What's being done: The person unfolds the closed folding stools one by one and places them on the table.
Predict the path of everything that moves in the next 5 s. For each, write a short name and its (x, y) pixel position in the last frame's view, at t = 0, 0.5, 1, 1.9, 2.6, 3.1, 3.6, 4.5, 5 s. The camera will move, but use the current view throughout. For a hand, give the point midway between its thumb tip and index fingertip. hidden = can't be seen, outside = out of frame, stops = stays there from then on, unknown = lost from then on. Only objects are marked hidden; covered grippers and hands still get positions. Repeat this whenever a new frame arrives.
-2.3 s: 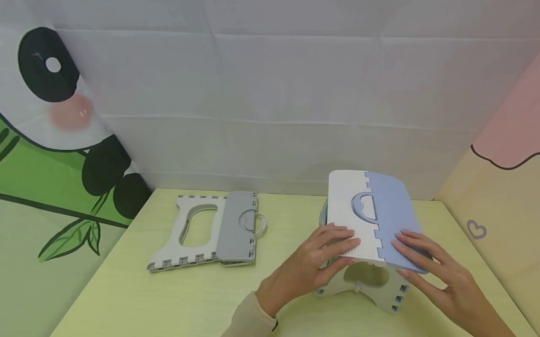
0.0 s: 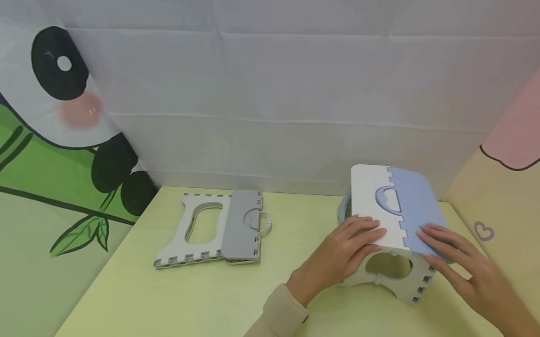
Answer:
blue and white folding stool: (391, 225) (397, 222) (402, 220) stops
left hand: (372, 240) (379, 236) (385, 233) (390, 231) (390, 231) (378, 231) (363, 233) (336, 242) (322, 251)
right hand: (418, 249) (423, 245) (428, 242) (430, 238) (428, 236) (425, 238) (417, 242) (388, 256) (365, 262)

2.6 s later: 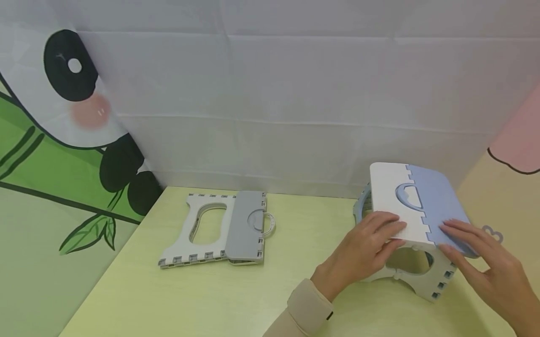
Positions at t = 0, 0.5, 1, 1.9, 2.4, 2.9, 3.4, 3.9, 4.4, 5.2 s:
left hand: (394, 233) (383, 234) (367, 235) (340, 245) (326, 253) (311, 256) (295, 257) (280, 255) (268, 253) (255, 252)
right hand: (433, 239) (431, 241) (422, 245) (392, 259) (369, 265) (355, 267) (343, 266) (335, 263) (327, 256) (317, 248)

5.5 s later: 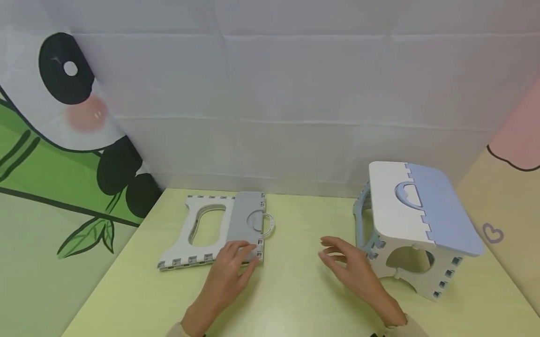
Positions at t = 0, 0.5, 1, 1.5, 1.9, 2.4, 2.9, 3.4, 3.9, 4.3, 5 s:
left hand: (250, 252) (239, 252) (230, 251) (225, 250) (218, 249) (212, 250) (208, 253) (208, 254) stops
right hand: (312, 246) (306, 243) (299, 241) (294, 240) (288, 237) (282, 234) (276, 232) (271, 231) (267, 230) (263, 230) (261, 229)

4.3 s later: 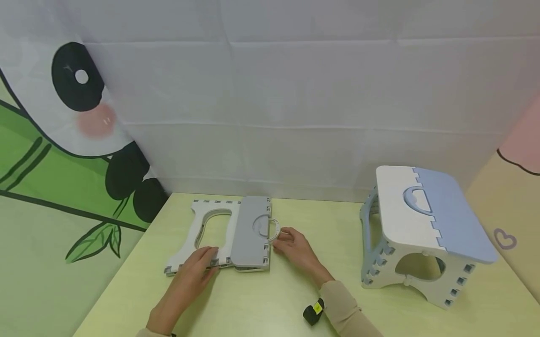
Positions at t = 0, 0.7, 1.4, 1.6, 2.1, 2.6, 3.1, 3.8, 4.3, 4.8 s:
gray and white folding stool: (230, 234) (230, 234) (229, 234) (230, 234) (232, 235) (234, 236) (237, 236) (242, 235) (246, 235) (249, 234)
left hand: (211, 258) (210, 258) (208, 258) (208, 258) (210, 259) (212, 261) (215, 262) (220, 262) (223, 263) (228, 262)
right hand: (269, 234) (267, 233) (267, 232) (267, 231) (269, 232) (272, 232) (275, 232) (280, 228) (283, 226) (287, 223)

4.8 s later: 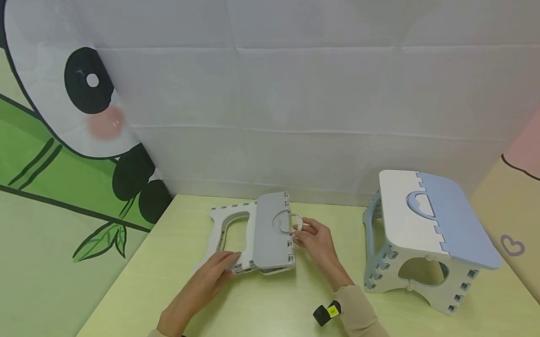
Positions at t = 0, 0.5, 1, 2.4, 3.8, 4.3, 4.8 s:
gray and white folding stool: (252, 236) (256, 235) (260, 233) (269, 230) (278, 227) (280, 226) (283, 225)
left hand: (231, 263) (235, 263) (239, 263) (248, 263) (257, 264) (260, 264) (263, 263)
right hand: (290, 225) (293, 221) (297, 218) (304, 208) (306, 198) (306, 196) (304, 193)

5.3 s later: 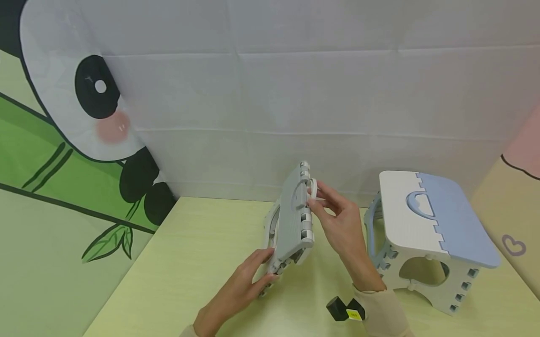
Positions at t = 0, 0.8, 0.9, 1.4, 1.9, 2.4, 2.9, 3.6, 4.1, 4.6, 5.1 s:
left hand: (269, 262) (275, 261) (276, 261) (280, 262) stops
right hand: (305, 191) (302, 189) (301, 188) (297, 187) (292, 188) (286, 192) (286, 197) (294, 214) (295, 224) (296, 234) (295, 241)

